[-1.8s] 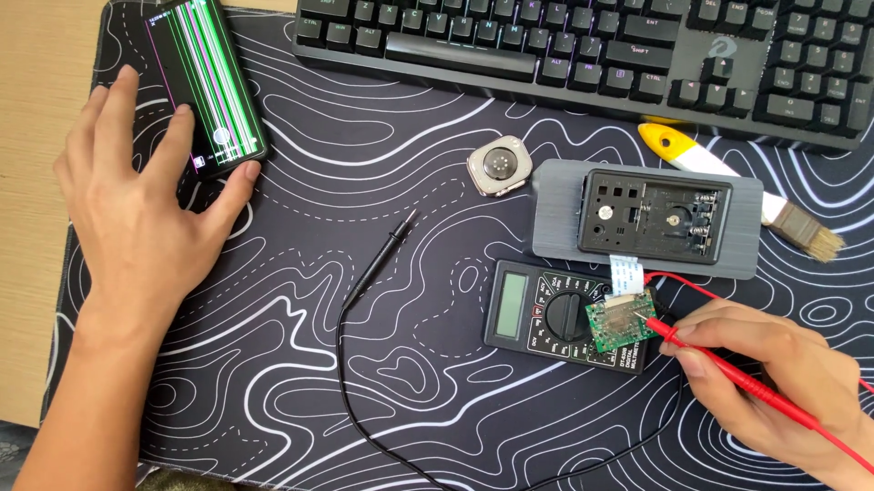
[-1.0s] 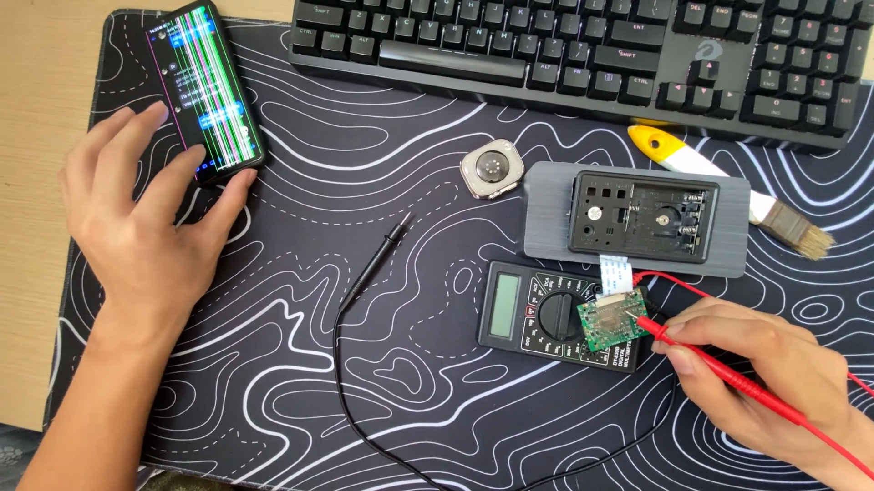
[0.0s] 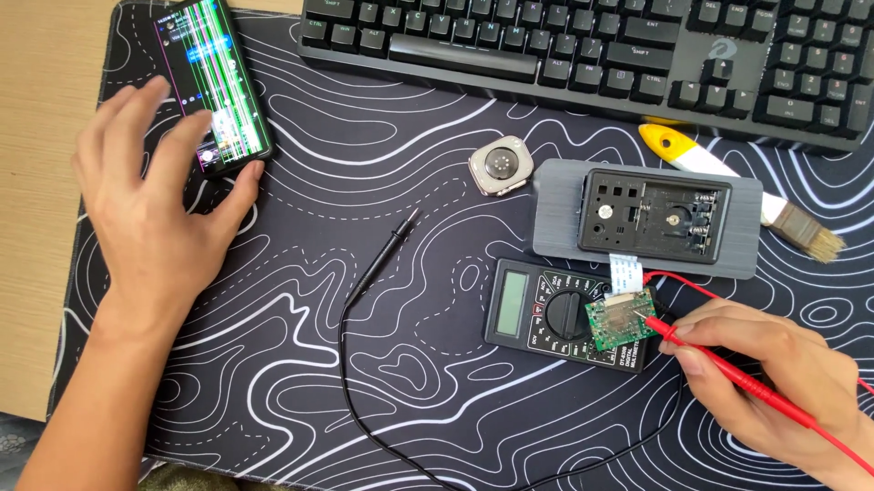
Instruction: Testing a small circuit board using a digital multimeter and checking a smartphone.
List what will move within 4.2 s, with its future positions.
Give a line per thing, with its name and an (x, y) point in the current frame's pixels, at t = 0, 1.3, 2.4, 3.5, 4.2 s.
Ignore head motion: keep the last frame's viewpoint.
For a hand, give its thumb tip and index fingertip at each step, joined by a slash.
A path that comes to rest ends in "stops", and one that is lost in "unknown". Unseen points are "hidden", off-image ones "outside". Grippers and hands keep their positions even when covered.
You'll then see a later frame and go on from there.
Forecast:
smartphone with green-lined screen: (213, 85) (168, 31) (234, 65) (249, 68) (252, 67)
left hand: (251, 150)/(206, 119) (165, 69)/(194, 13) (254, 107)/(231, 51) (270, 126)/(238, 46) (297, 130)/(238, 46)

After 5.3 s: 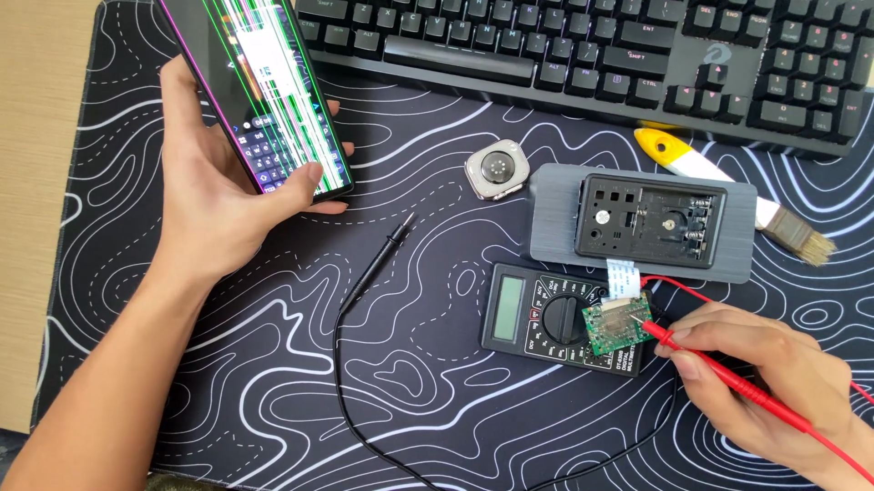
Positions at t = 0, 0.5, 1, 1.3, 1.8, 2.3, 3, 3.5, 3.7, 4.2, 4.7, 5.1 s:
left hand: (319, 167)/(238, 70) (319, 169)/(243, 69) (322, 149)/(224, 71) (279, 149)/(233, 64) (322, 153)/(233, 73) (283, 152)/(240, 65) (302, 152)/(245, 72) (328, 175)/(238, 70) (324, 159)/(235, 77) (268, 140)/(229, 65) (296, 164)/(236, 60) (326, 176)/(232, 70)
right hand: (683, 362)/(692, 344) (683, 362)/(693, 344) (683, 362)/(693, 344) (683, 362)/(693, 345) (684, 361)/(690, 341) (684, 362)/(690, 339) (682, 361)/(676, 349) (679, 360)/(671, 350) (685, 365)/(680, 335) (684, 363)/(681, 332) (685, 365)/(686, 332) (682, 361)/(675, 338)

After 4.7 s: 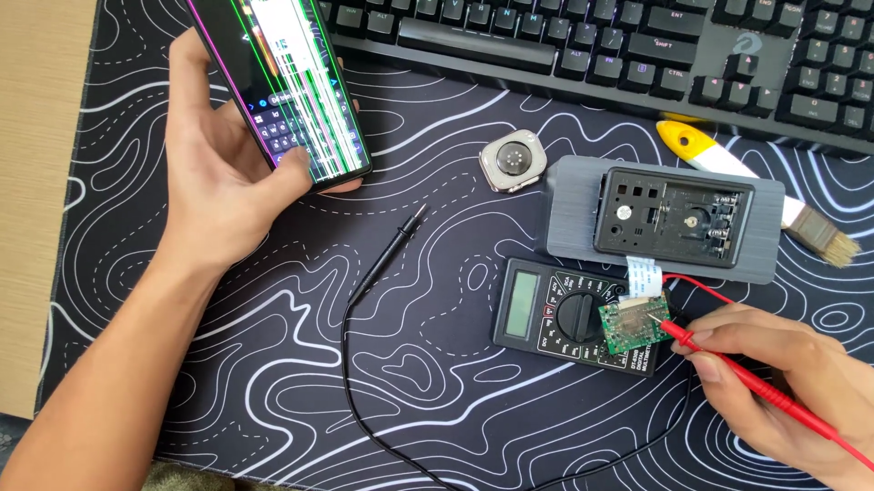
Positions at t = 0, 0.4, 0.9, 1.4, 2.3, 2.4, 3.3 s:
smartphone with green-lined screen: (270, 63) (269, 64) (269, 66) (269, 73) (242, 78) (243, 78) (218, 75)
left hand: (307, 150)/(247, 37) (339, 163)/(244, 47) (291, 131)/(247, 48) (314, 129)/(248, 53) (237, 105)/(221, 65) (240, 101)/(222, 65) (186, 56)/(200, 51)

